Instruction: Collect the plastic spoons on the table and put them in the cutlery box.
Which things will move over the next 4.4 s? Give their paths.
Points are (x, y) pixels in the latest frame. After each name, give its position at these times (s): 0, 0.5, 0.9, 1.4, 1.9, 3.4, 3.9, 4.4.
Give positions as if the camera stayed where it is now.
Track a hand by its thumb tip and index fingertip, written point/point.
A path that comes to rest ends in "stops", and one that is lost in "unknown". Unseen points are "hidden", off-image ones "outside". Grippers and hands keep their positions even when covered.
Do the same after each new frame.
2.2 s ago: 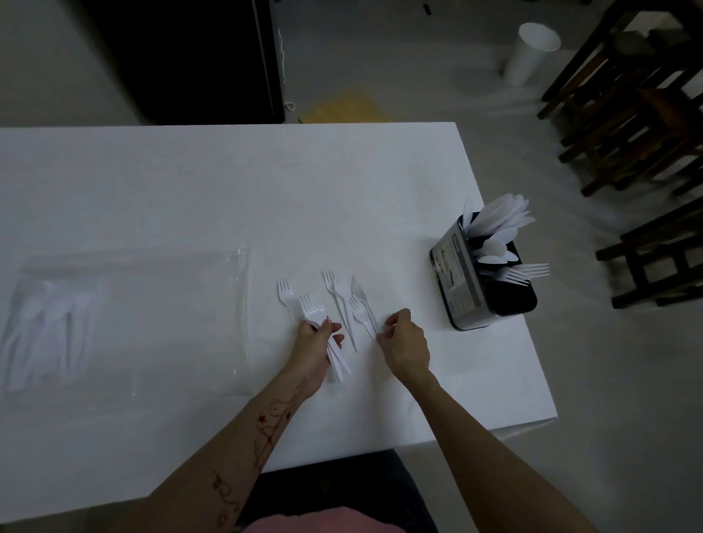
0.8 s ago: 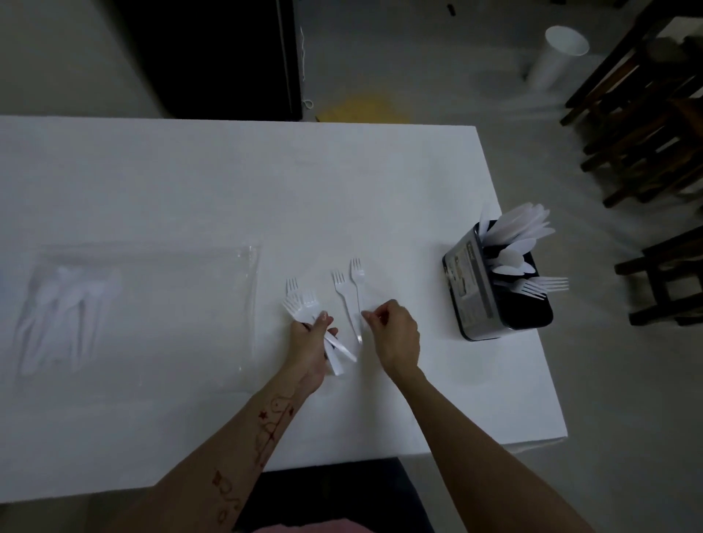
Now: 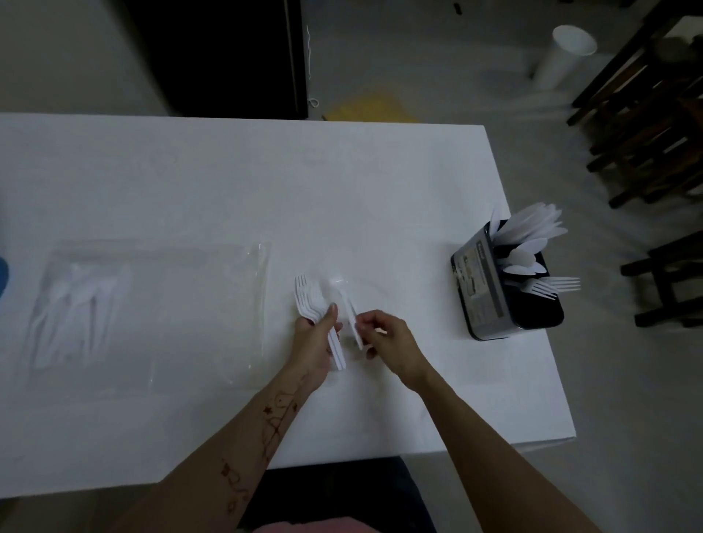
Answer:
bunch of white plastic forks: (322, 323) (293, 326) (287, 324) (286, 323) (397, 272) (543, 275) (518, 296) (539, 287)
left hand: (336, 309)/(335, 306) (307, 317)/(300, 312) (292, 313)/(287, 312) (287, 312)/(292, 309) (412, 265)/(415, 269) unknown
right hand: (361, 324)/(355, 324) (364, 315)/(369, 317) (323, 324)/(326, 332) (326, 318)/(324, 326) (460, 290)/(464, 304) (553, 268)/(553, 232) (545, 269)/(534, 243) (466, 263)/(464, 229)

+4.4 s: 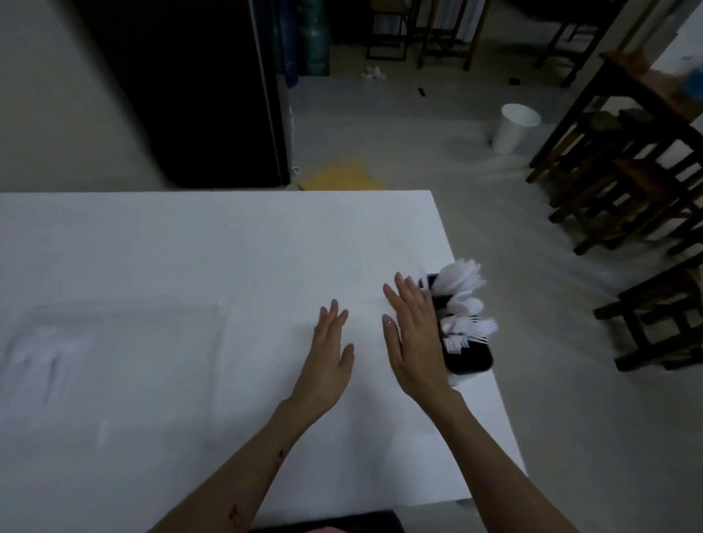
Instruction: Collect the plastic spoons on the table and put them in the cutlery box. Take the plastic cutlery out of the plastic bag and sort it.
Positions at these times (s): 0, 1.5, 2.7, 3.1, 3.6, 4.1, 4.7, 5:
clear plastic bag: (108, 376) (268, 370) (248, 354) (242, 351) (229, 370) (233, 391) (233, 398) (235, 400)
bunch of mixed white plastic cutlery: (42, 368) (200, 374) (230, 362) (247, 354) (266, 373) (274, 383) (281, 384) (280, 389)
left hand: (354, 340)/(347, 305) (144, 378)/(144, 368) (155, 301)/(168, 312) (160, 302)/(166, 304) (146, 321)/(145, 346) (284, 358)/(283, 360) (321, 360)/(312, 367) (294, 357)/(300, 366)
right hand: (388, 314)/(386, 284) (324, 357)/(326, 357) (318, 367)/(322, 366) (320, 363)/(323, 365) (310, 381)/(313, 382) (311, 386)/(315, 385) (304, 390)/(321, 392) (319, 375)/(333, 388)

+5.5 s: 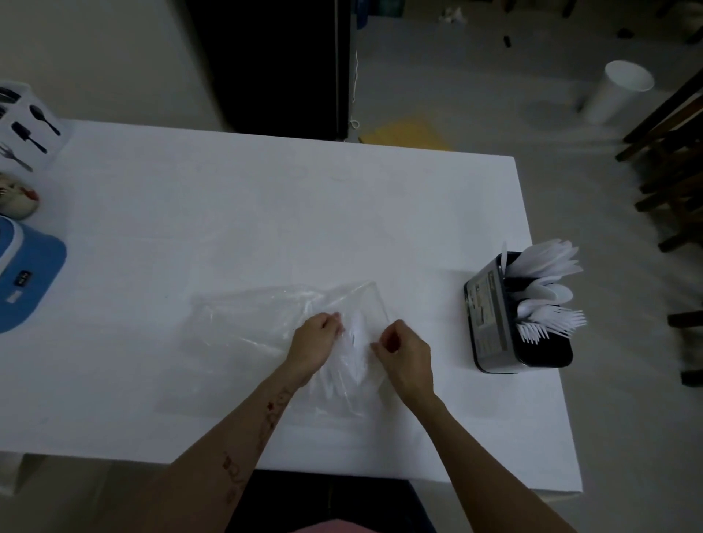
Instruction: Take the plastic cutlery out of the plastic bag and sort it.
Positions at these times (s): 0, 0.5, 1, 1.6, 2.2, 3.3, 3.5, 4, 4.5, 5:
clear plastic bag: (288, 344) (287, 343) (291, 344) (297, 347) (296, 339) (255, 324) (255, 323) (251, 321) (250, 318) (230, 311)
bunch of mixed white plastic cutlery: (341, 357) (329, 344) (329, 344) (329, 344) (348, 335) (411, 345) (411, 345) (411, 345) (411, 345) (402, 336)
small bunch of white plastic cutlery: hidden hidden hidden hidden hidden (308, 325) (308, 325) (321, 321) (340, 314) (389, 328)
left hand: (335, 313)/(341, 335) (317, 363)/(291, 346) (302, 359)/(296, 346) (303, 373)/(305, 340) (311, 375)/(301, 352) (275, 349)/(273, 322) (278, 352)/(281, 349) (283, 359)/(300, 345) (292, 362)/(290, 329) (267, 345)/(261, 313)
right hand: (377, 347)/(386, 345) (349, 358)/(363, 356) (359, 380)/(367, 349) (322, 381)/(363, 352) (374, 353)/(380, 347) (355, 369)/(354, 352) (326, 357)/(345, 342) (331, 357)/(350, 334) (355, 338)/(361, 332) (409, 371)/(421, 360)

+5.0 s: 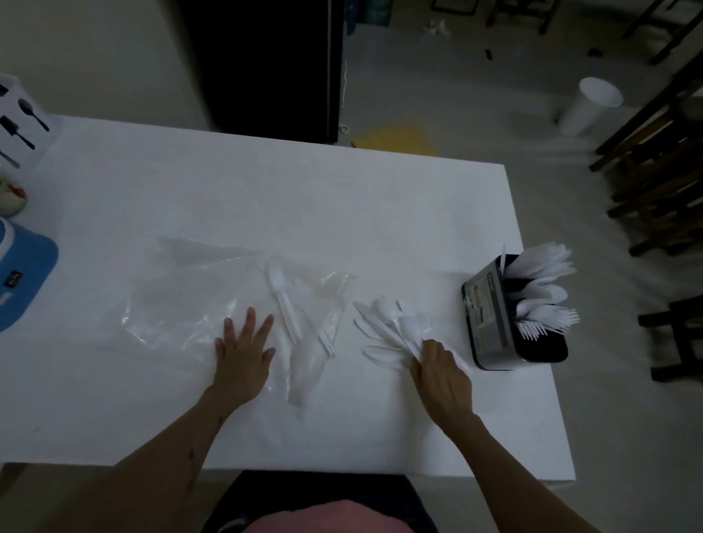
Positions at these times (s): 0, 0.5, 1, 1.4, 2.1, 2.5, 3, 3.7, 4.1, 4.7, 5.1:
clear plastic bag: (239, 311) (236, 315) (234, 312) (234, 309) (231, 310) (234, 304) (153, 296) stops
small bunch of white plastic cutlery: (286, 301) (286, 301) (286, 301) (273, 293) (316, 309) (375, 326) hidden hidden hidden hidden hidden
bunch of white plastic knives: hidden hidden hidden hidden hidden hidden hidden (358, 336) (328, 359) (336, 358) (313, 360)
white plastic knife: hidden hidden hidden hidden hidden hidden hidden hidden (390, 346) (349, 355) (324, 367)
left hand: (272, 346)/(266, 314) (273, 348)/(265, 326) (283, 354)/(286, 325) (283, 350)/(289, 329) (290, 357)/(288, 331) (336, 368)/(345, 328) (250, 330)/(263, 290) (356, 323)/(353, 331) (329, 342)/(336, 340) (344, 342)/(347, 339) (311, 346)/(318, 341)
right hand: (412, 370)/(424, 358) (338, 356)/(345, 344) (330, 338)/(331, 341) (314, 343)/(327, 328) (369, 349)/(375, 351) (421, 357)/(426, 365) (385, 370)/(395, 355) (384, 353)/(390, 356) (391, 352)/(397, 345) (360, 362)/(369, 359) (366, 356)/(368, 346)

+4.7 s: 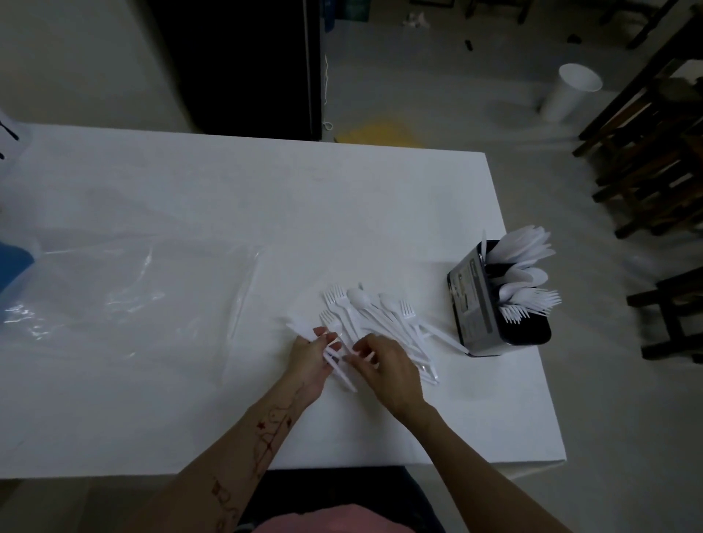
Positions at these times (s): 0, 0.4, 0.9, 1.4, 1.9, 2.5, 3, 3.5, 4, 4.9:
bunch of white plastic knives: (323, 354) (300, 358) (311, 361) (324, 353) (318, 350) (321, 345) (322, 354) (323, 351) (321, 355) (329, 356)
white plastic knife: (335, 349) (311, 364) hidden hidden hidden hidden hidden hidden hidden hidden
white plastic knife: hidden hidden hidden (355, 318) (359, 322) (325, 342) hidden hidden hidden hidden
white plastic knife: hidden hidden hidden hidden hidden hidden (371, 346) (331, 354) hidden hidden
left hand: (330, 337)/(333, 334) (297, 343)/(304, 338) (311, 336)/(317, 340) (323, 335)/(333, 332) (314, 332)/(323, 330) (332, 327)/(330, 324) (326, 334)/(328, 337) (326, 335)/(329, 331) (329, 342)/(330, 340) (344, 351)/(347, 343)
right hand: (347, 356)/(356, 353) (353, 350)/(355, 340) (383, 337)/(388, 329) (359, 332)/(373, 331) (373, 333)/(376, 331) (342, 361)/(346, 361) (377, 346)/(384, 344) (346, 355)/(353, 349) (382, 351)/(389, 347) (358, 322)/(360, 332)

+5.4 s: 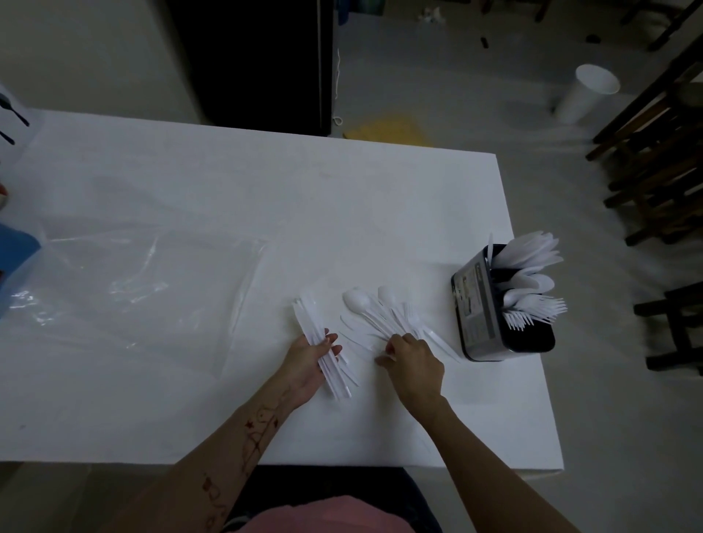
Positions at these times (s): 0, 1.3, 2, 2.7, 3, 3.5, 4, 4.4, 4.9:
white plastic knife: hidden hidden hidden (370, 350) (369, 354) (364, 386) (369, 385) (361, 344) (327, 354)
left hand: (333, 340)/(332, 333) (339, 343)/(337, 336) (314, 330)/(318, 327) (324, 336)/(322, 330) (324, 337)/(322, 330) (328, 340)/(328, 333) (327, 340)/(323, 332) (332, 339)/(329, 335) (325, 337)/(326, 328)
right hand: (381, 353)/(391, 350) (372, 342)/(372, 348) (387, 371)/(385, 354) (387, 368)/(391, 365) (384, 352)/(385, 351) (368, 362)/(380, 356) (360, 380)/(379, 372) (367, 349)/(370, 356) (380, 343)/(382, 332)

